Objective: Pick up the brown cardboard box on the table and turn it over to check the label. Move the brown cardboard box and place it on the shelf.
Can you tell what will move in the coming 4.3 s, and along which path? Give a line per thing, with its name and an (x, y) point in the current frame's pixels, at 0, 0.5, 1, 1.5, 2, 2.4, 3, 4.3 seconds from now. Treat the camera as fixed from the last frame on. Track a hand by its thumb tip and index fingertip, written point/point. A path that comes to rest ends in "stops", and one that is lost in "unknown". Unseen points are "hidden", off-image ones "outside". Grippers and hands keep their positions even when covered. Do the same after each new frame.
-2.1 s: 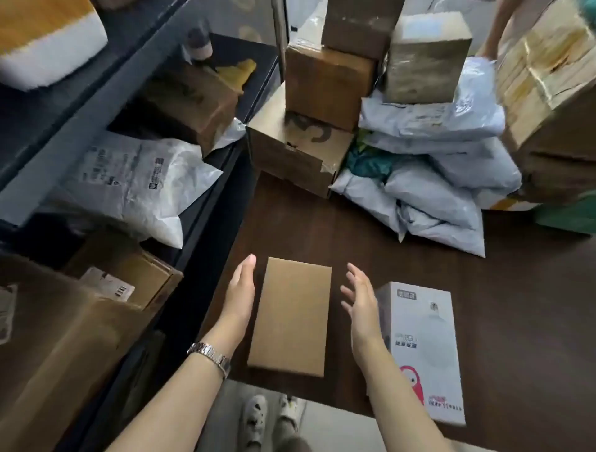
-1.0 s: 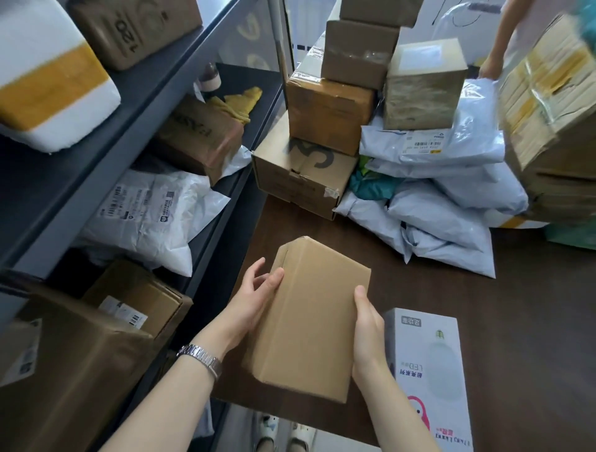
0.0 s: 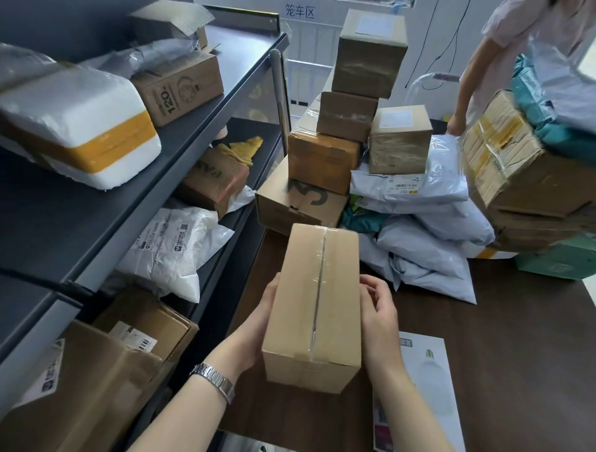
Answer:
brown cardboard box: (315, 306) (316, 290) (318, 293) (323, 270) (349, 273) (380, 409) hidden hidden
left hand: (280, 285)/(295, 296) (262, 262)/(285, 273) (267, 250)/(281, 255) (290, 250)/(289, 227) (308, 244)/(303, 195) (236, 314)/(220, 258) unknown
right hand: (356, 281)/(352, 275) (363, 281)/(358, 268) (366, 281)/(345, 274) (357, 270)/(362, 250) (391, 263)/(398, 230) (410, 285)/(395, 239) unknown

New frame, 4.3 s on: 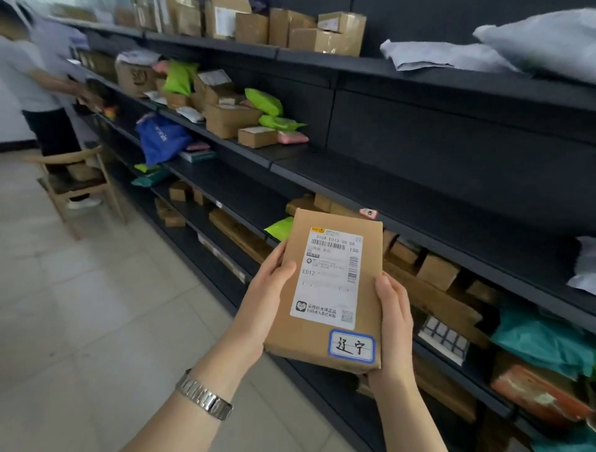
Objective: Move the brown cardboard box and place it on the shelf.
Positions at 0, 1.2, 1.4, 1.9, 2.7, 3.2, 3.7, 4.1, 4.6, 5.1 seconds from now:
brown cardboard box: (328, 287) (146, 181) (143, 170) (168, 163) (178, 173) (201, 177) (224, 185) (221, 181) stops
left hand: (292, 259)/(297, 234) (106, 149)/(109, 143) (108, 141)/(109, 134) (146, 137)/(149, 133) (162, 144)/(171, 143) (184, 148)/(182, 147) (206, 160)/(212, 159) (204, 153)/(210, 154) (165, 116)/(168, 113) (129, 71)/(134, 67)
right hand: (375, 280)/(373, 274) (142, 146)/(153, 153) (140, 140)/(148, 146) (167, 137)/(173, 139) (166, 145)/(173, 151) (190, 158)/(198, 161) (220, 168)/(224, 170) (219, 160)/(225, 165) (185, 125)/(187, 124) (123, 85)/(138, 85)

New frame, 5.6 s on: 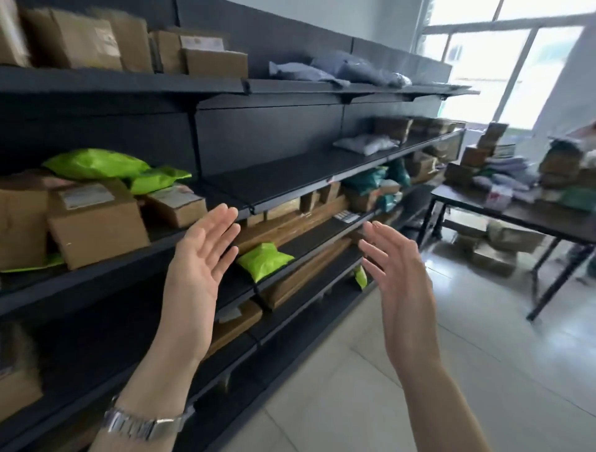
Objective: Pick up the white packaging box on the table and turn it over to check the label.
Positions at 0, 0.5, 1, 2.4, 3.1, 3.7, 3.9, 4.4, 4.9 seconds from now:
white and pink LED bulb box: (498, 198) (498, 198) (498, 198) (498, 198) (498, 198) (497, 197) (503, 184) (522, 141) (518, 144)
left hand: (198, 230)/(228, 205) (405, 170)/(427, 158) (467, 131)/(482, 122) (505, 139)/(512, 136) (497, 165)/(502, 164) (491, 187)/(487, 196) (496, 174)/(494, 183) (513, 135)/(513, 141) (517, 136)/(514, 141)
right hand: (407, 243)/(372, 224) outside outside (564, 144)/(561, 141) (534, 165)/(531, 164) (506, 187)/(507, 191) (513, 175)/(515, 178) (532, 137)/(534, 133) (534, 138)/(531, 143)

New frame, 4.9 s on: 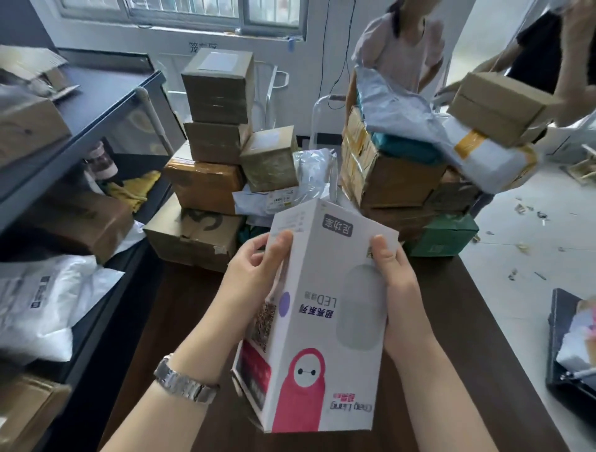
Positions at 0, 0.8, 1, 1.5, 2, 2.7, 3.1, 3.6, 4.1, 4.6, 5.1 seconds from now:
white and pink LED bulb box: (319, 319) (345, 321) (345, 319) (330, 313) (337, 308) (340, 356) (286, 271) (357, 267) (346, 315) (325, 288) outside
left hand: (295, 233)/(291, 237) (284, 253)/(288, 239) (284, 263)/(280, 244) (280, 264)/(295, 266) (283, 259)/(282, 252) (278, 274)/(278, 283) (224, 280)/(217, 281) (266, 286)/(283, 285) (330, 319)/(327, 248) (287, 247)/(278, 217) (228, 334)/(217, 318)
right hand: (374, 235)/(358, 229) (394, 272)/(350, 270) (402, 274)/(350, 268) (361, 269)/(349, 259) (347, 294)/(331, 276) (370, 270)/(343, 283) (371, 285)/(382, 261) (409, 247)/(417, 240) (376, 253)/(374, 225) (334, 253)/(338, 225) (328, 257)/(312, 224)

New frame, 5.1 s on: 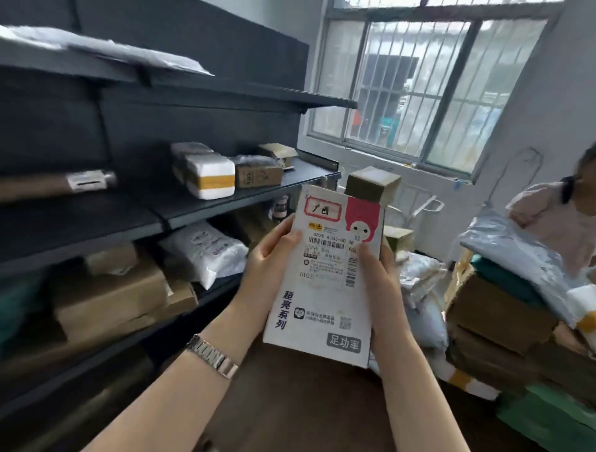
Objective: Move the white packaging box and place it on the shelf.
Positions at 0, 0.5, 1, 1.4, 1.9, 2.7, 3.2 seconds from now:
white and pink LED bulb box: (326, 275) outside hidden hidden hidden hidden hidden
right hand: (356, 247)/(357, 231) outside unknown

